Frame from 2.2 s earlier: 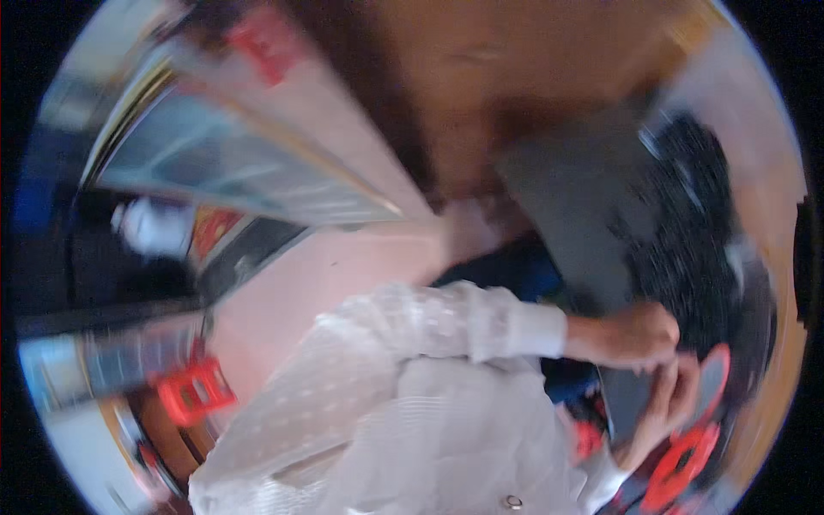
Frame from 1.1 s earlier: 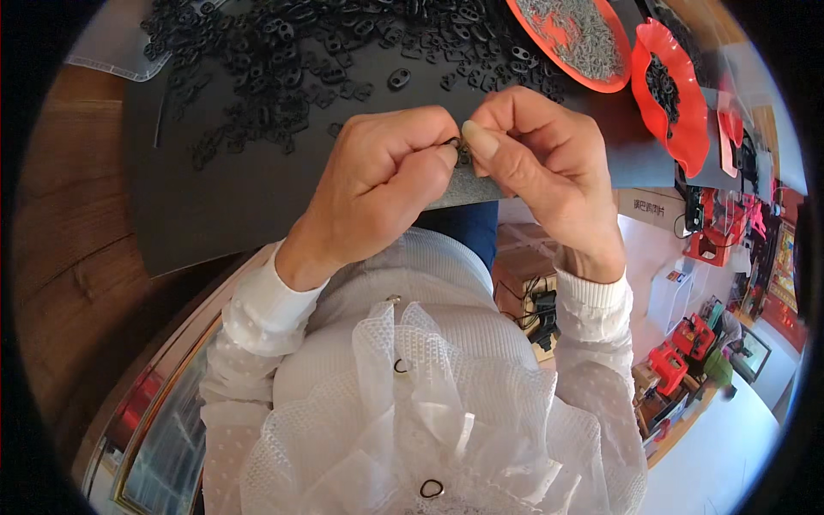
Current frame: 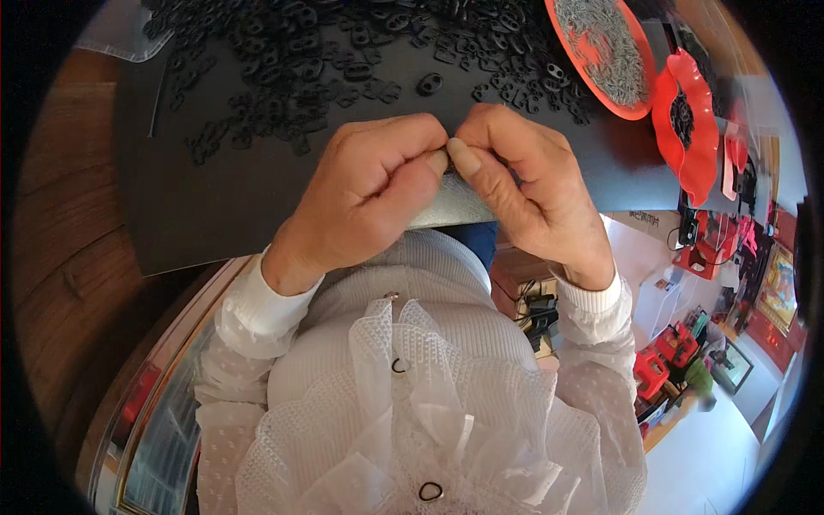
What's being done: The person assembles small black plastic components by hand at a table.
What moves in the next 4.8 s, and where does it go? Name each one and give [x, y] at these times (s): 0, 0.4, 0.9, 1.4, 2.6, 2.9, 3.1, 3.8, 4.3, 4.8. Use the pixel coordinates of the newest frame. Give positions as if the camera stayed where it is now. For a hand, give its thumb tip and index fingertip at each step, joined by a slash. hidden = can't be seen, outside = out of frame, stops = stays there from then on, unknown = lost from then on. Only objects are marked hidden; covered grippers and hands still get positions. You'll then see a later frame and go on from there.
black plastic cord-lock insert: [447, 157] [385, 151] [284, 70] [253, 40] [239, 42] [244, 46] [278, 67] [289, 68] [288, 73] [280, 82]
small metal coil spring: hidden [399, 145] [294, 57] [257, 27] [247, 28] [256, 34] [291, 60] [302, 61] [300, 65] [290, 74]
black oval cord-lock shell: [429, 84] [429, 84] [429, 84] [429, 84] hidden hidden [444, 63] [439, 71] [439, 68] [433, 67]
left hand: [432, 162]/[417, 172] [368, 156]/[358, 170] [269, 71]/[287, 88] [230, 43]/[251, 56] [219, 44]/[246, 48] [233, 49]/[241, 70] [271, 67]/[266, 97] [277, 74]/[270, 101] [274, 81]/[287, 95] [271, 88]/[268, 111]
right hand: [459, 159]/[468, 153] [407, 112]/[416, 110] [396, 36]/[386, 23] [382, 50]/[361, 35] [376, 94]/[361, 77] [343, 66]/[353, 62] [340, 23]/[350, 50] [319, 26]/[326, 54] [322, 32]/[328, 57] [308, 40]/[319, 67]

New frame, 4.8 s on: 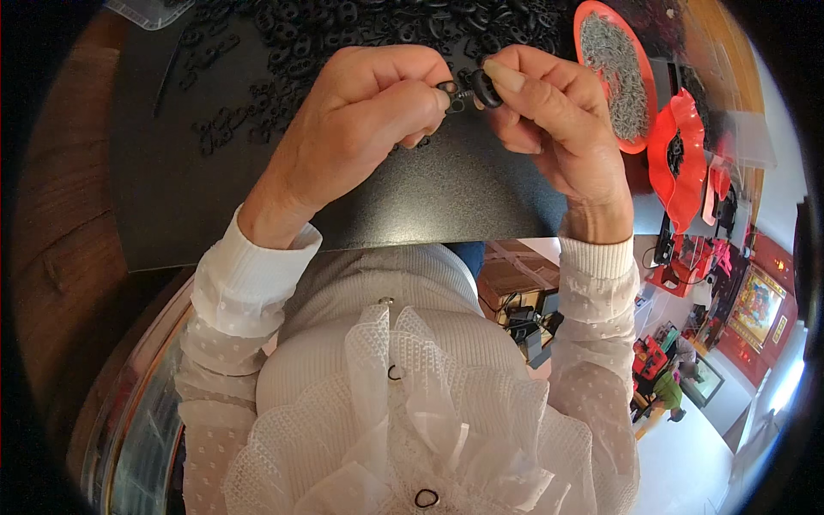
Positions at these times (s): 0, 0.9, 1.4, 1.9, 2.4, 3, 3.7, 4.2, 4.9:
black plastic cord-lock insert: [449, 97] [390, 91] [390, 67] [478, 89] [517, 77] [526, 95] [469, 113] [454, 111] [451, 112]
small metal coil spring: [466, 94] [407, 87] [412, 58] [510, 86] [541, 74] [546, 93] [483, 110] [469, 110] hidden
black oval cord-lock shell: [485, 89] [443, 81] [457, 59] [474, 31] [508, 37] [559, 80] [498, 101] [485, 103] [463, 101]
left hand: [435, 98]/[422, 123] [375, 93]/[382, 118] [367, 68]/[381, 92] [453, 93]/[471, 130] [500, 81]/[514, 118] [517, 97]/[511, 124] [456, 116]/[445, 135] [439, 115]/[437, 132] [443, 115]/[441, 133]
right hand: [500, 68]/[493, 98] [449, 56]/[443, 85] [458, 115]/[454, 96] [499, 2]/outside [550, 8]/outside [579, 71]/[560, 97] [514, 84]/[506, 117] [499, 87]/[485, 111] [468, 95]/[471, 117]

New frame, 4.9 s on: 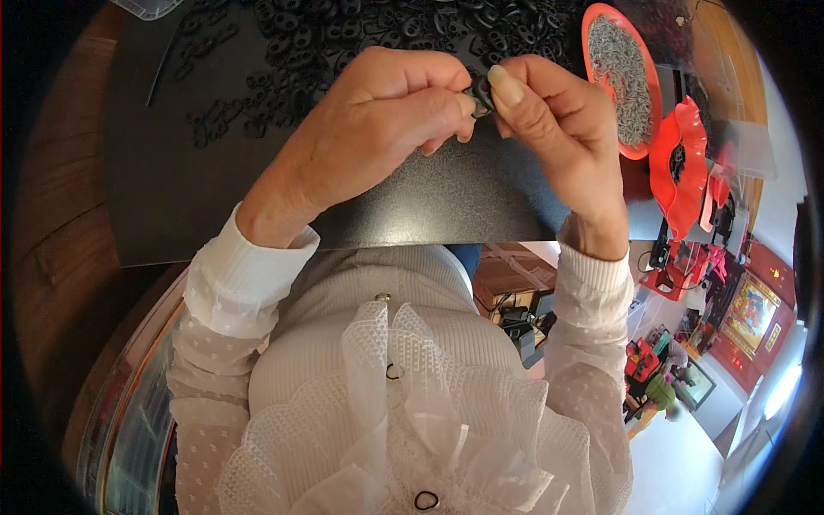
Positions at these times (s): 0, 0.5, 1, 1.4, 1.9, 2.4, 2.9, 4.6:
black oval cord-lock shell: [485, 93] [490, 95] [539, 97] [535, 100] [577, 108] [692, 194] hidden hidden
left hand: [465, 106]/[460, 124] [465, 89]/[478, 103] [515, 73]/[498, 106] [519, 84]/[481, 99] [561, 86]/[526, 107] [689, 218]/[680, 189] [728, 197]/[690, 176] [592, 58]/[572, 79]
right hand: [494, 86]/[493, 109] [471, 129]/[492, 72] [527, 121]/[552, 84] [515, 127]/[551, 106] [602, 101]/[581, 125] [707, 187]/[695, 221] [748, 192]/[744, 193] [625, 63]/[598, 64]

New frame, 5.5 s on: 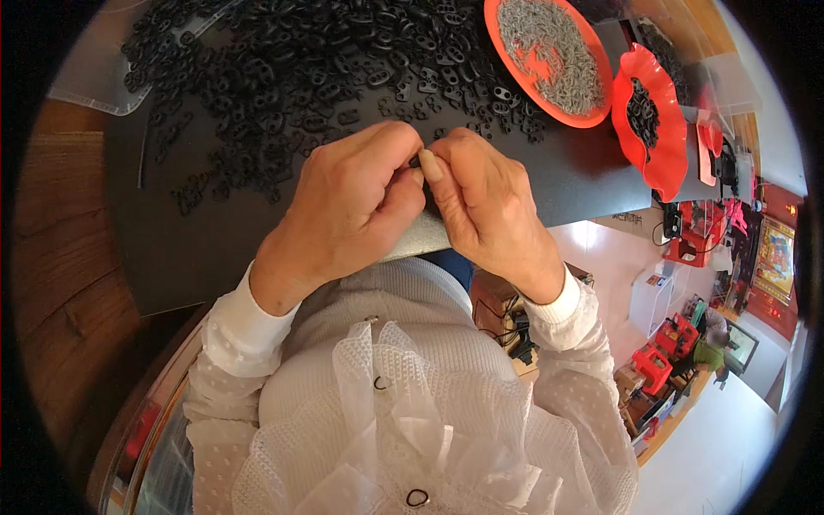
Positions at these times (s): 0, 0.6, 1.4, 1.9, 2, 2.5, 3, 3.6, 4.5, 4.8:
black plastic cord-lock insert: [416, 162] [426, 102] [390, 88] [363, 98] [362, 100] [356, 104] [323, 114] [316, 126] stops
left hand: [406, 173]/[399, 167] [415, 109]/[412, 123] [383, 95]/[378, 110] [354, 108]/[356, 119] [352, 110]/[354, 120] [347, 111]/[361, 122] [309, 119]/[335, 121] [309, 132]/[323, 143] stops
right hand: [427, 165]/[441, 166] [549, 56]/[544, 45] [522, 55]/[517, 51] [511, 51]/[514, 48] [510, 51]/[514, 48] [504, 59]/[509, 55] [374, 98]/[352, 82] [358, 110]/[336, 95] [366, 107]/[347, 90] [331, 103]/[320, 80]

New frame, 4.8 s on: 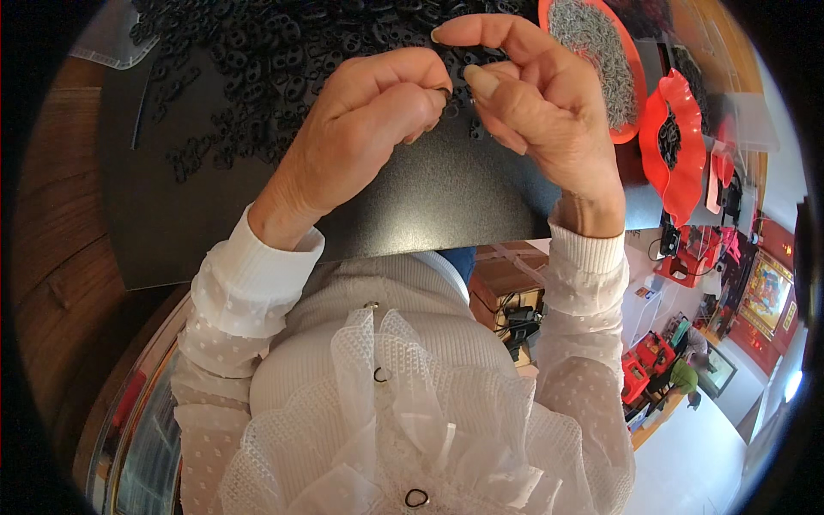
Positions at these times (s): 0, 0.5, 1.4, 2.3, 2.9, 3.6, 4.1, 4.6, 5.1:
black plastic cord-lock insert: [444, 94] [422, 93] [352, 125] hidden hidden hidden hidden [201, 119] [212, 117]
small metal coil spring: hidden hidden [360, 122] hidden hidden hidden [190, 131] [206, 112] [218, 111]
black oval cord-lock shell: hidden hidden hidden hidden hidden [356, 104] [351, 109] [344, 108] [338, 107]
left hand: [429, 100]/[432, 120] [408, 100]/[402, 117] [337, 122]/[337, 145] [178, 119]/[199, 136] [179, 82]/[195, 100] [154, 134]/[174, 146] [167, 150]/[186, 161] [184, 134]/[203, 145] [213, 107]/[228, 124]
right hand: [478, 72]/[448, 36] [422, 67]/[405, 32] [356, 111]/[360, 105] [340, 96]/[336, 72] [385, 112]/[381, 83] [406, 107]/[385, 85] [367, 117]/[355, 98] [341, 106]/[371, 92] [366, 108]/[354, 86]

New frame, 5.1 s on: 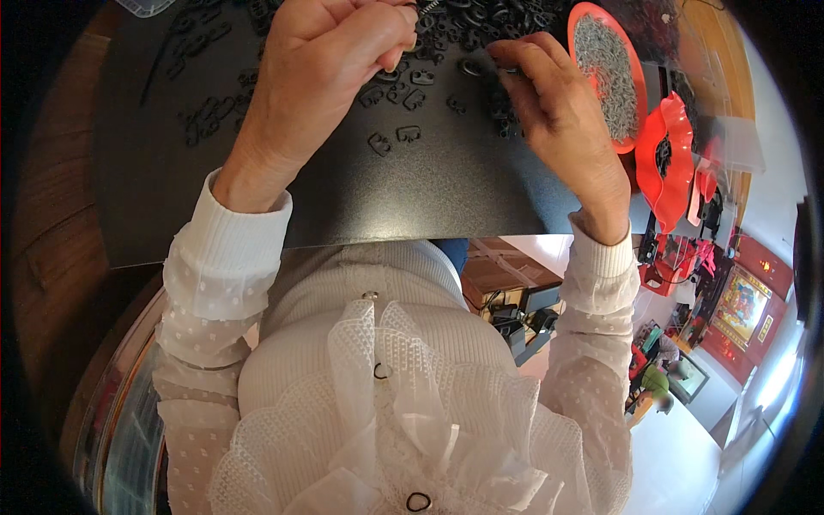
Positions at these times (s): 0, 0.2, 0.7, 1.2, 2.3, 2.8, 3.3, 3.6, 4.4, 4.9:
black plastic cord-lock insert: [413, 9] [421, 14] [444, 31] [463, 79] hidden hidden hidden hidden hidden hidden
small metal coil spring: [429, 6] [438, 9] [462, 28] [476, 76] hidden hidden hidden hidden hidden hidden
black oval cord-lock shell: [470, 67] [470, 65] [479, 66] [491, 69] [444, 25] [451, 52] [453, 71] [469, 84] [694, 162] hidden
left hand: outside/[431, 26] [411, 16]/[426, 41] [426, 26]/[424, 46] [452, 71]/[433, 96] [416, 17]/[427, 48] [435, 22]/[431, 63] [431, 67]/[375, 64] [438, 70]/[390, 86] [702, 188]/[680, 154] unknown
right hand: [501, 76]/[495, 52] [481, 78]/[495, 65] [497, 56]/[510, 74] [507, 51]/[502, 94] [411, 65]/[449, 8] [412, 86]/[454, 28] [416, 95]/[472, 74] [434, 111]/[489, 96] [727, 165]/[698, 205] [748, 168]/[741, 167]

